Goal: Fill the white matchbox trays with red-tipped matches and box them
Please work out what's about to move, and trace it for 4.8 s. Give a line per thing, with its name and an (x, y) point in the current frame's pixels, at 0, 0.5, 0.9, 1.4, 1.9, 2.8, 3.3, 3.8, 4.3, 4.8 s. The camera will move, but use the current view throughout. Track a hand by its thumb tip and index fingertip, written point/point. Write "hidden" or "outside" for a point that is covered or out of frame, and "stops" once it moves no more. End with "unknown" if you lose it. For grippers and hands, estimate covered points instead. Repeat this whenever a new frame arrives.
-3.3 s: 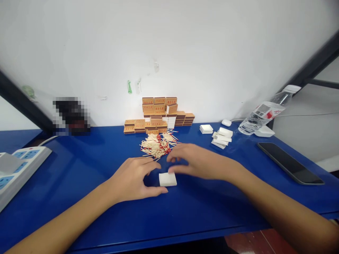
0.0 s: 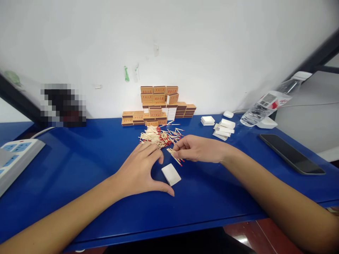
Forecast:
small bunch of red-tipped matches: (175, 157) (173, 166) (171, 168) (170, 170) (170, 170) stops
left hand: (175, 197)/(163, 165) (173, 190)/(170, 166) (172, 182)/(163, 166) (170, 181)/(162, 166) (170, 181)/(163, 167) (170, 182)/(162, 167) (168, 179)/(168, 167) stops
right hand: (171, 159)/(180, 161) (172, 171)/(178, 172) (171, 175)/(176, 173) (171, 171)/(178, 171) (167, 171)/(173, 173) (175, 170)/(177, 171) (176, 171)/(179, 174) (171, 172)/(173, 173) (167, 174)/(169, 175) (169, 170)/(173, 173)

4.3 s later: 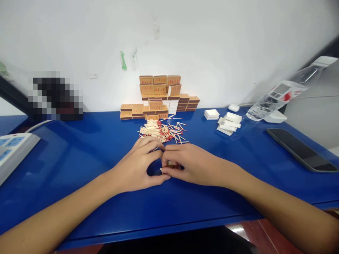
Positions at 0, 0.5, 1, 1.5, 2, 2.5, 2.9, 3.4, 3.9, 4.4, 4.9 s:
left hand: (168, 175)/(166, 164) (168, 177)/(167, 164) (168, 175)/(164, 165) (169, 176)/(166, 163) (169, 175)/(165, 164) (168, 175)/(167, 162) (163, 166)/(169, 152) (175, 176)/(162, 158) (174, 175)/(162, 159) (174, 175)/(160, 163) (173, 175)/(161, 162)
right hand: (167, 170)/(170, 171) (170, 166)/(174, 169) (168, 170)/(168, 171) (176, 162)/(172, 166) (177, 169)/(182, 171) (171, 166)/(176, 168) (172, 156)/(184, 160) (185, 137)/(189, 142) (186, 142)/(188, 145) (180, 138)/(186, 142) (186, 139)/(187, 140)

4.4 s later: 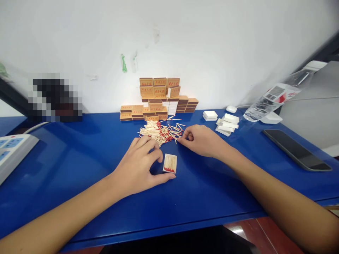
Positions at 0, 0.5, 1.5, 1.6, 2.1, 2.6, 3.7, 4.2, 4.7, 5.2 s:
red-tipped match: (179, 138) (180, 138) (174, 148) (173, 150) (172, 159) hidden hidden hidden hidden hidden
red-tipped match: hidden hidden hidden hidden hidden hidden (175, 132) (166, 156) hidden hidden
left hand: (174, 175)/(160, 164) (173, 175)/(161, 162) (177, 175)/(165, 158) (173, 171)/(164, 160) (167, 167)/(162, 159) (166, 171)/(162, 162) (168, 174)/(158, 165) (167, 171)/(157, 163) (165, 169)/(157, 161) (167, 176)/(160, 167)
right hand: (180, 139)/(185, 143) (186, 139)/(186, 141) (176, 147)/(181, 151) (176, 150)/(181, 153) (176, 158)/(177, 162) (177, 144)/(176, 142) (177, 135)/(175, 134) (165, 154)/(166, 156) (184, 133)/(184, 136) (172, 129)/(170, 129)

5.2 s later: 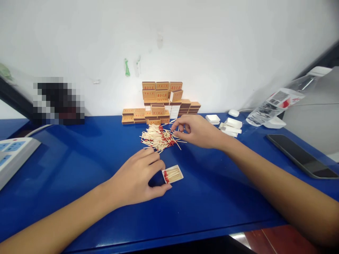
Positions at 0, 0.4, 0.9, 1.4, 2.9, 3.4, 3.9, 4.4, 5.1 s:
white matchbox tray: (173, 175) (173, 177) (172, 177) (168, 174) (171, 168) (171, 168) (172, 167) (170, 169) (171, 167)
thick bunch of red-tipped matches: hidden hidden (152, 129) (153, 128) (169, 167) (168, 168) (169, 167) stops
left hand: (170, 183)/(163, 173) (169, 187)/(163, 176) (170, 187)/(162, 176) (175, 196)/(156, 181) (168, 176)/(163, 164) (169, 175)/(164, 164) (170, 177)/(163, 165) (168, 180)/(161, 167) (166, 171)/(164, 170)
right hand: (175, 134)/(173, 134) (161, 121)/(157, 124) (157, 132)/(160, 130) (157, 130)/(162, 129) (170, 168)/(173, 168) (171, 166)/(176, 168) (181, 166)/(181, 169) (176, 167)/(177, 169) (182, 177)/(176, 161)

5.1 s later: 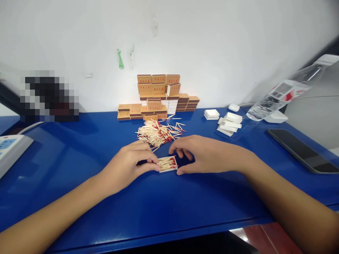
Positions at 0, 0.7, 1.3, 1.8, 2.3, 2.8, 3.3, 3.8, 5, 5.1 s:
left hand: (161, 168)/(159, 166) (160, 160)/(157, 162) (155, 167)/(155, 168) (158, 165)/(160, 163) (158, 161)/(160, 161) (155, 159)/(156, 160) (159, 162)/(162, 162) (159, 162)/(163, 158) (160, 154)/(162, 156) (162, 156)/(163, 156)
right hand: (178, 174)/(173, 158) (175, 173)/(171, 159) (178, 165)/(180, 167) (174, 162)/(175, 164) (172, 159)/(173, 161) (175, 155)/(177, 158) (172, 158)/(174, 161) (173, 159)/(174, 162) (179, 145)/(179, 149) (179, 144)/(179, 148)

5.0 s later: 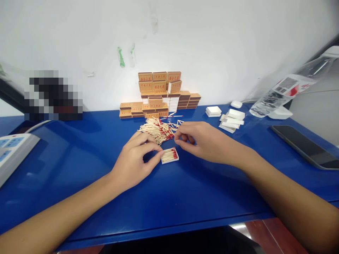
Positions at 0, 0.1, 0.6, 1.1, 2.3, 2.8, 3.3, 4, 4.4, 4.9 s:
red-tipped match: hidden hidden hidden hidden (180, 134) (180, 138) (180, 135) (170, 155) (170, 156) hidden
left hand: (161, 150)/(163, 152) (163, 152)/(164, 152) (165, 161)/(167, 152) (167, 169)/(163, 167) (167, 166)/(170, 159) (169, 170)/(166, 157) (168, 171)/(171, 163) (167, 168)/(170, 164) (162, 157)/(165, 155) (165, 166)/(170, 164)
right hand: (179, 141)/(180, 145) (180, 141)/(180, 145) (180, 136)/(184, 138) (182, 139)/(186, 143) (186, 129)/(187, 131) (183, 137)/(186, 138) (183, 135)/(186, 140) (173, 154)/(181, 160) stops

